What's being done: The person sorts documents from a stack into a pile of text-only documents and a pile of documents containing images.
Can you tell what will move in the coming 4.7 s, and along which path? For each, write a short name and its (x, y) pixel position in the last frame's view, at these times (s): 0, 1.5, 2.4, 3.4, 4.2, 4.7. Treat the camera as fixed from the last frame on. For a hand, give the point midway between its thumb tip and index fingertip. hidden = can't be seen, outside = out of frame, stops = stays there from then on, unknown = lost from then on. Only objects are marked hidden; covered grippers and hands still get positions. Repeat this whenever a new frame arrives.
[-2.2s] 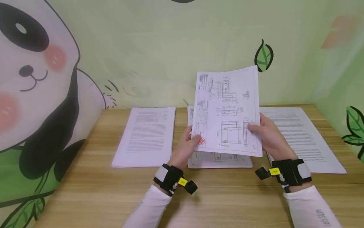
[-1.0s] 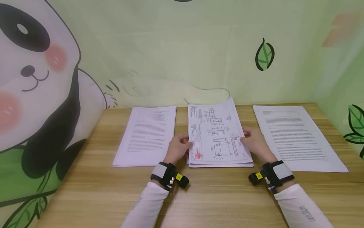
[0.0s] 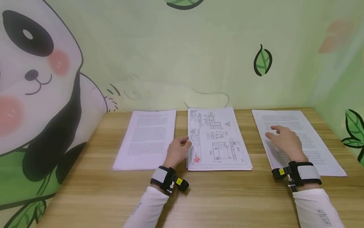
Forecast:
text-only sheet: (296, 139) (296, 139) (296, 139) (282, 135) (285, 133) (281, 116)
left hand: (188, 137) (258, 151) (255, 145) (250, 143) (248, 139) (239, 129)

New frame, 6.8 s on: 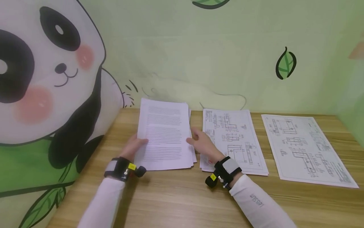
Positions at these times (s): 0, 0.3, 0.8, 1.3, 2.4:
left hand: (148, 134) (146, 132) (144, 134) (145, 129) (189, 128)
right hand: (186, 131) (177, 139) (170, 144) (169, 145) (227, 129)

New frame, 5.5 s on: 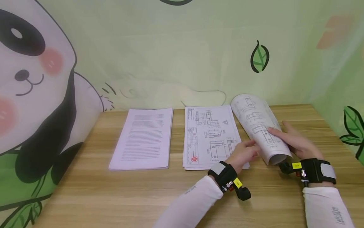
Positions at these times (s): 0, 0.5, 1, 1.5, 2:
technical drawing sheet: (260, 126) (267, 123) (246, 115) (217, 117) (207, 129)
left hand: (251, 141) (248, 141) (220, 125) (192, 125) (183, 133)
right hand: (268, 123) (260, 124) (246, 118) (232, 118) (227, 126)

